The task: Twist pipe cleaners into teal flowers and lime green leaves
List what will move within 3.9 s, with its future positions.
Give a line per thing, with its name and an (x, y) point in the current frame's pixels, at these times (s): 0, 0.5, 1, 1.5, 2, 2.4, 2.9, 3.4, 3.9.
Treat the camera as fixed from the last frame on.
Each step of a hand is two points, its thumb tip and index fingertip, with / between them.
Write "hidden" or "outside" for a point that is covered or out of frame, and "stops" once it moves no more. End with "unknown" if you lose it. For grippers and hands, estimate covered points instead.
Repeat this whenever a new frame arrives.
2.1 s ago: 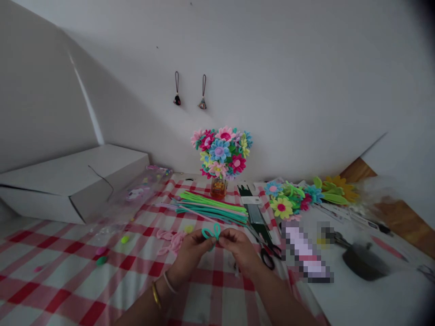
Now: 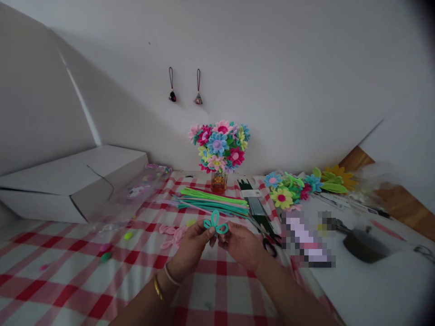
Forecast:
teal three-loop pipe cleaner leaf: (215, 224) (211, 219) (215, 219) (212, 222) (192, 208) (184, 209) (187, 213) (191, 218) (195, 224)
small yellow flower center: (191, 223) (191, 223) (191, 223) (191, 223) (191, 223) (191, 223) (191, 223) (204, 225) (218, 228)
left hand: (217, 229)/(218, 233) (212, 225)/(209, 226) (213, 227)/(213, 227) (216, 228)/(214, 231) (194, 216)/(193, 215) (184, 213)/(182, 211) (187, 220)/(188, 224) (191, 221)/(191, 224) (217, 231)/(218, 230)
right hand: (228, 225)/(224, 230) (227, 222)/(223, 223) (221, 229)/(219, 228) (219, 234)/(218, 234) (226, 223)/(224, 223) (225, 226)/(222, 226) (227, 224)/(224, 224) (239, 213)/(237, 213) (224, 227)/(221, 227)

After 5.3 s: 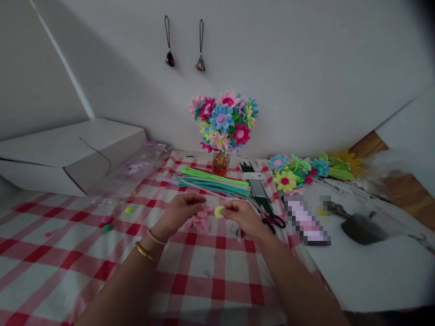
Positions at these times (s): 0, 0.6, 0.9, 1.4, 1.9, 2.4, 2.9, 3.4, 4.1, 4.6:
teal three-loop pipe cleaner leaf: (195, 201) (195, 201) (195, 201) (195, 201) (195, 200) (185, 194) hidden hidden (187, 196) (187, 196)
teal pipe cleaner: hidden hidden hidden hidden hidden hidden (210, 172) (209, 186) (221, 220) (219, 219)
small yellow flower center: (219, 212) (218, 210) (216, 206) (217, 214) hidden hidden hidden (197, 211) hidden hidden
pink pipe cleaner petals: (198, 220) (185, 210) stops
left hand: (206, 205)/(206, 201) (218, 212)/(216, 211) (215, 208)/(214, 208) (188, 188)/(187, 187) (215, 226)/(222, 219) (202, 211)/(203, 214) (206, 202)/(210, 199) (197, 195)/(204, 189) (219, 212)/(219, 212) (219, 210)/(222, 210)
right hand: (222, 210)/(222, 212) (221, 209)/(221, 213) (224, 207)/(220, 209) (222, 214)/(220, 217) (236, 200)/(233, 199) (242, 199)/(241, 199) (243, 190)/(240, 189) (242, 195)/(237, 194) (228, 207)/(224, 210) (224, 213)/(221, 211)

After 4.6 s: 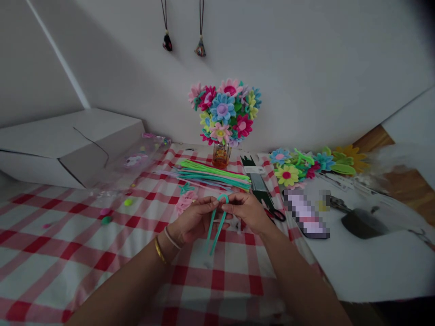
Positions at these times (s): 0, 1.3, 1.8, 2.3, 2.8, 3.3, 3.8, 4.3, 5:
teal pipe cleaner: (220, 212) (217, 218) (218, 208) (214, 212) (210, 219) (206, 224) (232, 220) (220, 212) (230, 195)
left hand: (220, 203)/(223, 203) (225, 212)/(227, 214) (221, 207)/(221, 209) (221, 207)/(221, 210) (219, 209)/(221, 213) (221, 214)/(221, 219) (222, 215)/(226, 220) (224, 212)/(226, 210) (221, 209)/(226, 206)
right hand: (225, 206)/(222, 204) (230, 196)/(228, 197) (237, 189)/(235, 186) (228, 201)/(223, 199) (225, 208)/(220, 206) (224, 211)/(221, 214) (228, 211)/(231, 214) (226, 207)/(227, 205) (228, 197)/(231, 201)

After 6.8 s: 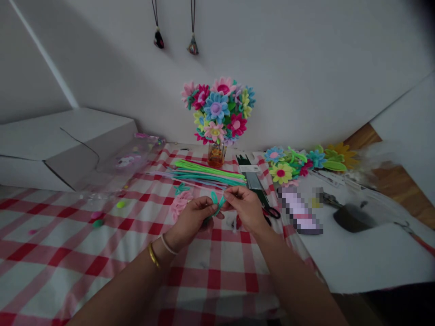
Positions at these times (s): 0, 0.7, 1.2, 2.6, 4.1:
teal pipe cleaner: (217, 204) (213, 197) (218, 198) (216, 194) (213, 204)
left hand: (219, 204)/(214, 211) (213, 199)/(212, 208) (215, 205)/(217, 210) (215, 203)/(214, 194) (219, 207)/(217, 211)
right hand: (227, 192)/(227, 193) (218, 206)/(215, 201) (221, 204)/(220, 208) (226, 204)/(223, 190) (223, 196)/(224, 203)

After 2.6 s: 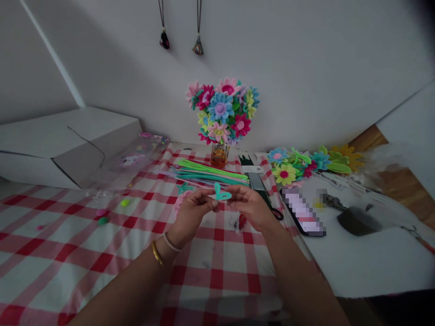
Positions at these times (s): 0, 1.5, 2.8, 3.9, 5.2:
teal pipe cleaner: (220, 194) (216, 204) (217, 200) (216, 194) (210, 203)
left hand: (218, 203)/(217, 194) (222, 207)/(220, 211) (214, 204)/(217, 208) (217, 201)/(219, 201) (216, 203)/(214, 205)
right hand: (229, 204)/(226, 190) (226, 196)/(227, 203) (223, 203)/(221, 204) (220, 204)/(220, 209) (220, 209)/(218, 209)

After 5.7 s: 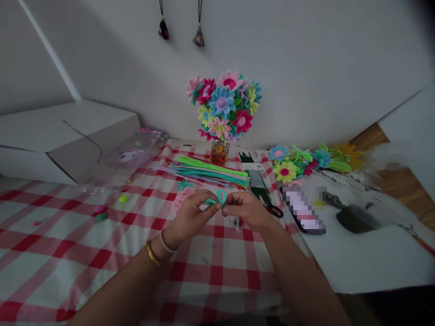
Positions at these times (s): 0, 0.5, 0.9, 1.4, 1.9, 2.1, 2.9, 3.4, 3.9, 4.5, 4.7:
teal pipe cleaner: (218, 198) (212, 199) (211, 201) (213, 201) (211, 198) (212, 199) (210, 196) (211, 197) (211, 197) (213, 197) (218, 188)
left hand: (221, 205)/(219, 210) (217, 199)/(215, 202) (218, 201)/(214, 208) (219, 203)/(215, 209) (215, 198)/(211, 204) (217, 203)/(214, 203) (215, 196)/(211, 202) (216, 197)/(212, 201) (215, 197)/(213, 200) (216, 198)/(213, 200) (217, 202)/(218, 193)
right hand: (224, 209)/(222, 208) (229, 195)/(220, 200) (222, 206)/(219, 209) (224, 204)/(220, 211) (222, 202)/(217, 200) (222, 203)/(221, 203) (221, 202)/(219, 198) (222, 202)/(219, 201) (224, 199)/(219, 203) (223, 201)/(222, 202) (223, 197)/(219, 196)

